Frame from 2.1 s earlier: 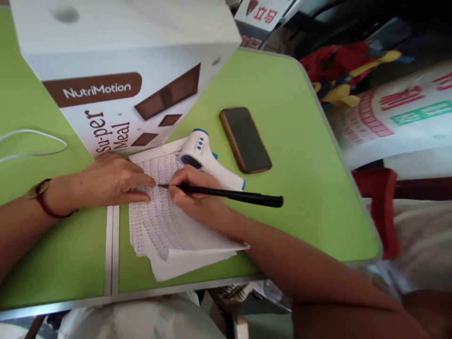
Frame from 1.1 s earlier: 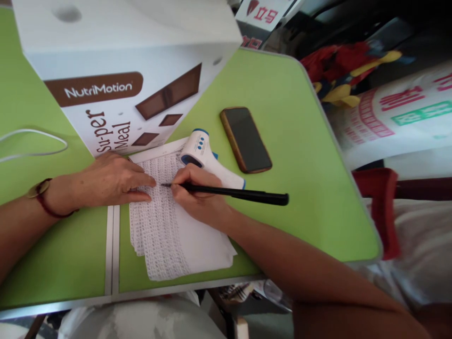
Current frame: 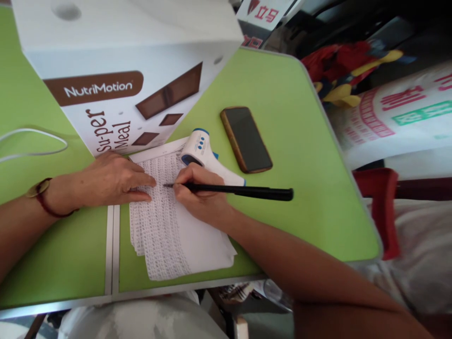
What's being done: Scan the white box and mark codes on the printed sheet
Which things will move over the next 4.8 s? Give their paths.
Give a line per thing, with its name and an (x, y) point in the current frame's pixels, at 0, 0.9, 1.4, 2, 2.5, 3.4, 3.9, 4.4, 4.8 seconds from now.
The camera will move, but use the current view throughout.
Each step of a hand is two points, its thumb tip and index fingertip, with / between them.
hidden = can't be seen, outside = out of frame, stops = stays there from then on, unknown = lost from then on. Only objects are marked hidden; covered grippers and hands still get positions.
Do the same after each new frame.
white NutriMotion Super Meal box: (127, 64) (124, 76) (125, 90) (135, 119) (136, 119) (138, 121) (137, 121) (138, 120) (130, 104)
black pen: (228, 189) (194, 245) stops
white and blue handheld scanner gun: (208, 160) (203, 160) (223, 140) (182, 150) hidden hidden hidden (181, 156) hidden
left hand: (150, 196)/(149, 187) (127, 138)/(128, 100) (116, 129)/(93, 91) (116, 130)/(110, 111) (119, 132)/(113, 107) (118, 134)/(113, 105) (118, 135)/(113, 107) (117, 134)/(115, 104) (109, 130)/(99, 95)
right hand: (177, 186)/(182, 192) (195, 170)/(194, 150) (206, 165)/(213, 150) (135, 179)/(138, 166) (140, 173)/(142, 161) (137, 174)/(146, 174) (136, 174)/(145, 176) (134, 175)/(143, 174) (163, 185)/(164, 163)

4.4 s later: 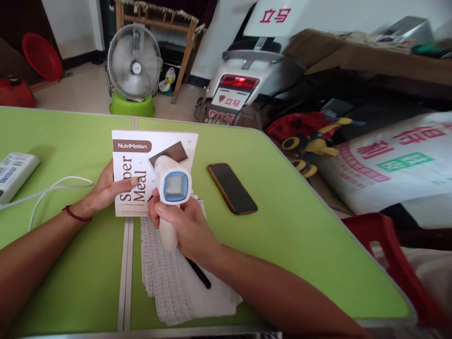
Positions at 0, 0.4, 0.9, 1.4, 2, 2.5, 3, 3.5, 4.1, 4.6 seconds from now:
white NutriMotion Super Meal box: (151, 171) (146, 163) (128, 146) (134, 149) stops
black pen: (189, 260) (189, 260) (189, 260) (190, 253) (196, 224) (197, 224) (196, 224) (199, 224) (201, 225) (202, 226)
white and blue handheld scanner gun: (172, 195) (186, 195) (206, 208) stops
left hand: (140, 182)/(138, 164) (136, 180)/(130, 159) (127, 172)/(116, 146) (159, 206)/(155, 198) (158, 216)/(155, 206) (160, 218)/(155, 207) (157, 216)/(155, 205) stops
right hand: (150, 205)/(154, 205) (165, 209)/(166, 199) (202, 219)/(203, 208) (179, 239)/(180, 235) (186, 216)/(177, 218) (177, 224)/(178, 225) (177, 222)/(177, 227) (178, 222)/(178, 226) stops

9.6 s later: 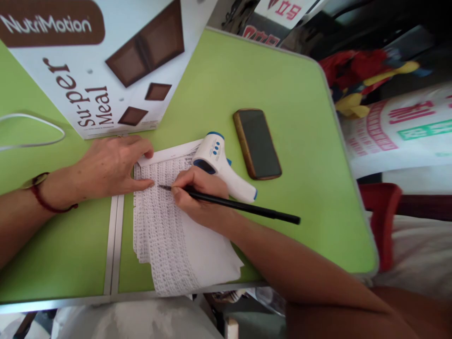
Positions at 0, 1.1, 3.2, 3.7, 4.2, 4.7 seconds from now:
white NutriMotion Super Meal box: (107, 49) (107, 49) (104, 67) (118, 94) (124, 92) (124, 90)
black pen: (230, 203) (231, 202) (176, 204) hidden hidden hidden
white and blue handheld scanner gun: (221, 164) (221, 164) (230, 130) (165, 169) (153, 181) (155, 179)
left hand: (147, 178)/(146, 158) (147, 178)/(145, 158) (91, 116)/(62, 81) (104, 120)/(92, 106) (106, 123)/(94, 104) (108, 123)/(97, 111)
right hand: (174, 190)/(178, 194) (175, 191)/(178, 194) (215, 162)/(223, 141) (137, 186)/(144, 187) (122, 200)/(136, 196) (121, 200)/(137, 200)

